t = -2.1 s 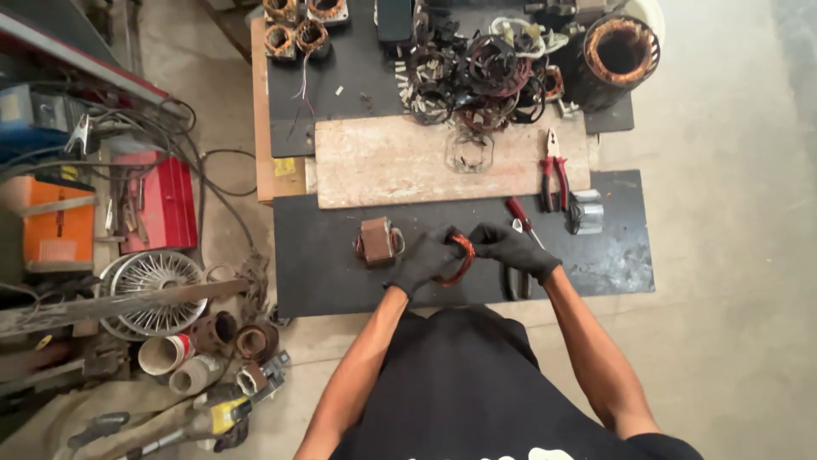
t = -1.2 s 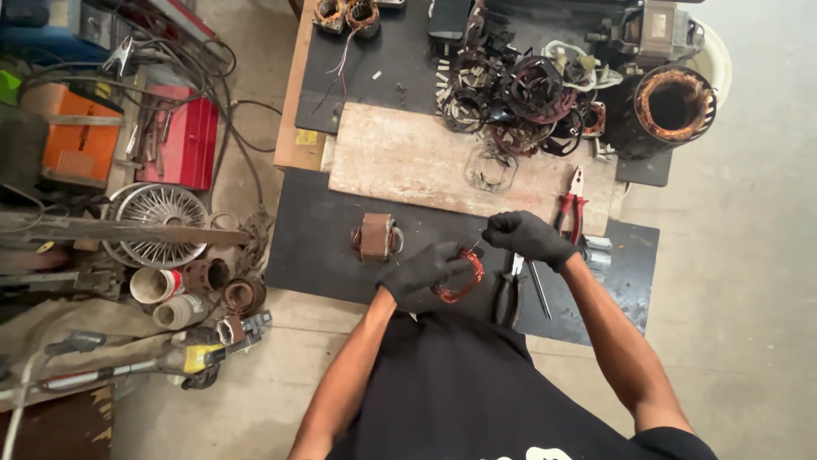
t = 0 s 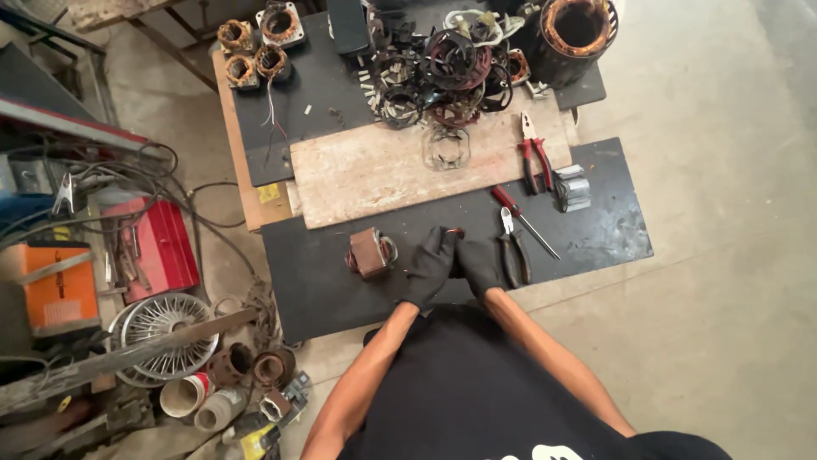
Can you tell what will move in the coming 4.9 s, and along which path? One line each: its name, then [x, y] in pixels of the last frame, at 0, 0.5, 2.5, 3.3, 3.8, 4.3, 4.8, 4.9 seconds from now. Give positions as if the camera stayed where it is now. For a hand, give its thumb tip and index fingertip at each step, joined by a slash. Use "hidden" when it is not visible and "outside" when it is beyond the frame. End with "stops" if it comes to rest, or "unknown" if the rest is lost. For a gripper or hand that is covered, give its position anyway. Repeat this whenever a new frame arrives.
right hand: [444, 241]/[445, 257] [451, 232]/[460, 257] [450, 237]/[445, 230] [452, 238]/[442, 227] [467, 222]/[467, 217] [462, 224]/[454, 217] [480, 234]/[472, 228] [474, 240]/[468, 235]

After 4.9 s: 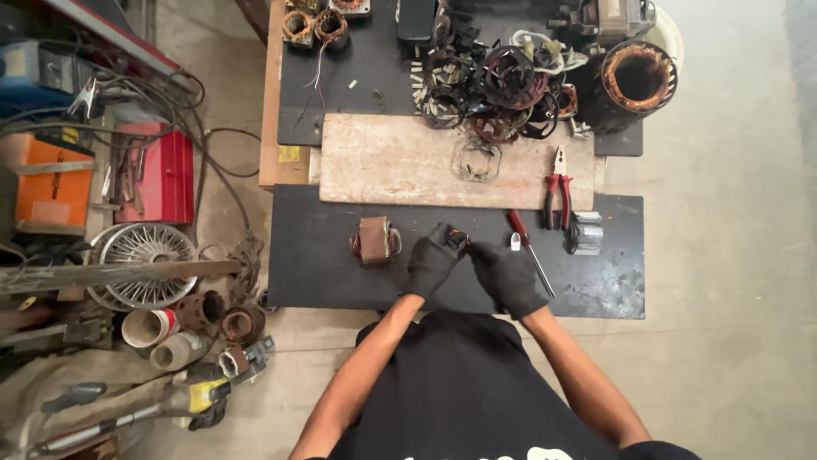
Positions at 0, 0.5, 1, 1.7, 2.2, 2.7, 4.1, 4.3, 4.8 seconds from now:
coil of copper wire: [457, 240] [456, 250] [459, 254] [478, 235] [460, 252] [471, 247] [456, 240] [455, 243] [460, 236]
left hand: [468, 237]/[458, 240] [455, 227]/[454, 234] [455, 230]/[458, 239] [458, 215]/[470, 211] [463, 230]/[476, 220] [466, 237]/[466, 219] [453, 218]/[451, 229] stops
right hand: [475, 256]/[471, 249] [472, 248]/[477, 246] [461, 242]/[465, 247] [481, 236]/[482, 230] [483, 246]/[471, 236] [480, 254]/[482, 250] [457, 238]/[459, 227] [457, 235]/[463, 222] [455, 238]/[461, 233]

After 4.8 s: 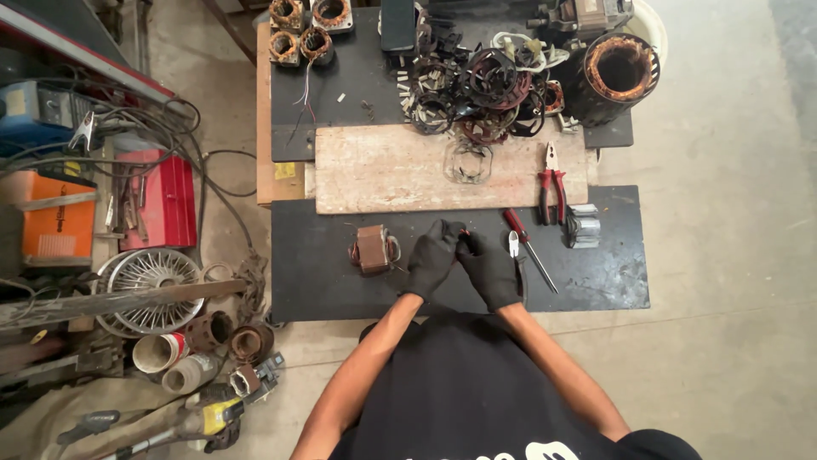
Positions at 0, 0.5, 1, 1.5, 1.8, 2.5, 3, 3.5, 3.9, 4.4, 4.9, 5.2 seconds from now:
coil of copper wire: [461, 238] [452, 254] [446, 255] [461, 245] [470, 245] [492, 232] [473, 250] [498, 248] [502, 252] [487, 253] [465, 261] [476, 243]
left hand: [452, 227]/[451, 236] [454, 235]/[446, 235] [442, 233]/[449, 231] [446, 223]/[450, 226] [440, 216]/[443, 210] [371, 263]/[379, 250] [460, 247]/[458, 216] [487, 263]/[491, 222] [429, 282]/[425, 249] [417, 263]/[417, 244] [389, 260]/[390, 252] [319, 266]/[320, 259]
right hand: [456, 241]/[462, 235] [453, 249]/[458, 245] [447, 272]/[443, 258] [470, 235]/[463, 224] [476, 229]/[470, 225] [511, 213]/[497, 215] [502, 224]/[472, 213] [511, 229]/[493, 220] [521, 224]/[505, 225] [496, 224]/[489, 223] [463, 245]/[465, 232] [398, 261]/[400, 241]

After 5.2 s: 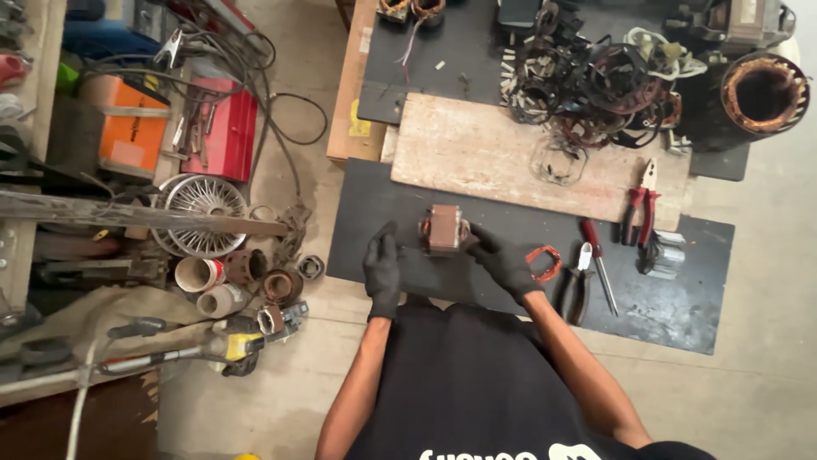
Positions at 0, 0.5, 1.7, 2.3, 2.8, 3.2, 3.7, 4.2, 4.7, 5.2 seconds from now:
red-handled pliers: [642, 199] [642, 199] [642, 199] [642, 199] [642, 199] [644, 201] [640, 198] [487, 285] [478, 280] [495, 276]
left hand: [388, 233]/[389, 226] [396, 224]/[410, 216] [430, 231]/[433, 228] [421, 227]/[426, 226] [437, 227]/[430, 224] [440, 229]/[436, 228] [431, 233]/[435, 233] [423, 221]/[430, 231] [415, 211]/[424, 214] [431, 242]/[424, 233]
right hand: [468, 246]/[472, 226] [474, 232]/[470, 225] [471, 241]/[478, 233] [611, 275]/[617, 269] [597, 236]/[606, 227] [622, 220]/[638, 215] [624, 203]/[620, 218] [471, 302]/[482, 289] [463, 303]/[477, 298] [490, 305]/[501, 301]

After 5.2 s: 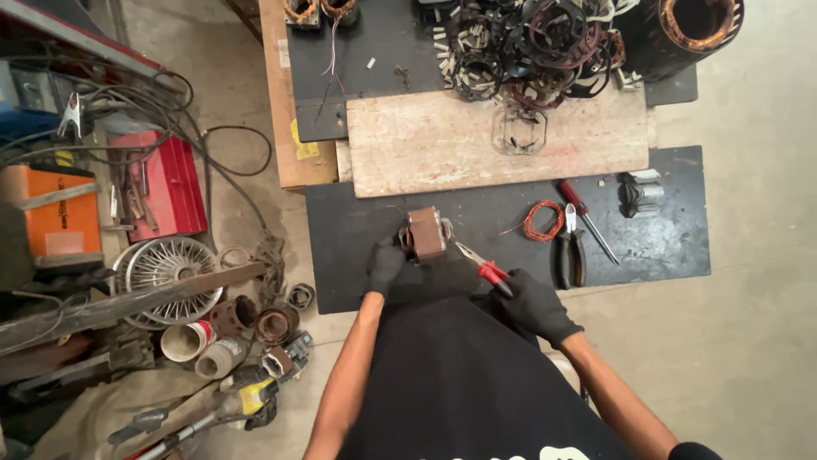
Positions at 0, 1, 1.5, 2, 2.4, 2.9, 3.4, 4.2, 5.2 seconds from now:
red-handled pliers: [493, 272] [516, 232] [522, 237] [522, 251] [580, 227] [608, 143] stops
left hand: [417, 248]/[407, 241] [437, 207]/[431, 211] [444, 207]/[438, 216] [444, 207]/[439, 213] [385, 213]/[383, 202] [396, 240]/[398, 243] [399, 246]/[411, 254] [404, 245]/[413, 249] [389, 239]/[402, 246]
right hand: [495, 300]/[504, 291] [520, 240]/[525, 231] [541, 250]/[546, 240] [532, 270]/[541, 269] [572, 259]/[580, 258] [595, 163]/[604, 159] [472, 232]/[473, 232] [455, 224]/[456, 221] [463, 245]/[466, 243]

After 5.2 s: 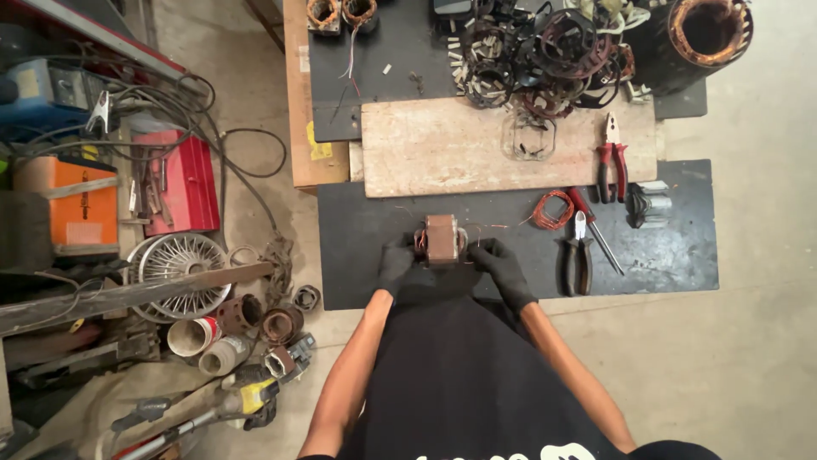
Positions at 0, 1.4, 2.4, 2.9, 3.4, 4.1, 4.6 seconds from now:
left hand: [396, 241]/[409, 249] [421, 243]/[421, 240] [448, 210]/[449, 210] [441, 206]/[441, 208] [409, 236]/[408, 232] [406, 245]/[410, 246] [426, 247]/[427, 242]
right hand: [469, 248]/[472, 247] [472, 242]/[475, 231] [462, 225]/[465, 217] [454, 221]/[460, 214] [452, 234]/[454, 229] [468, 240]/[466, 229] [469, 252]/[467, 243]

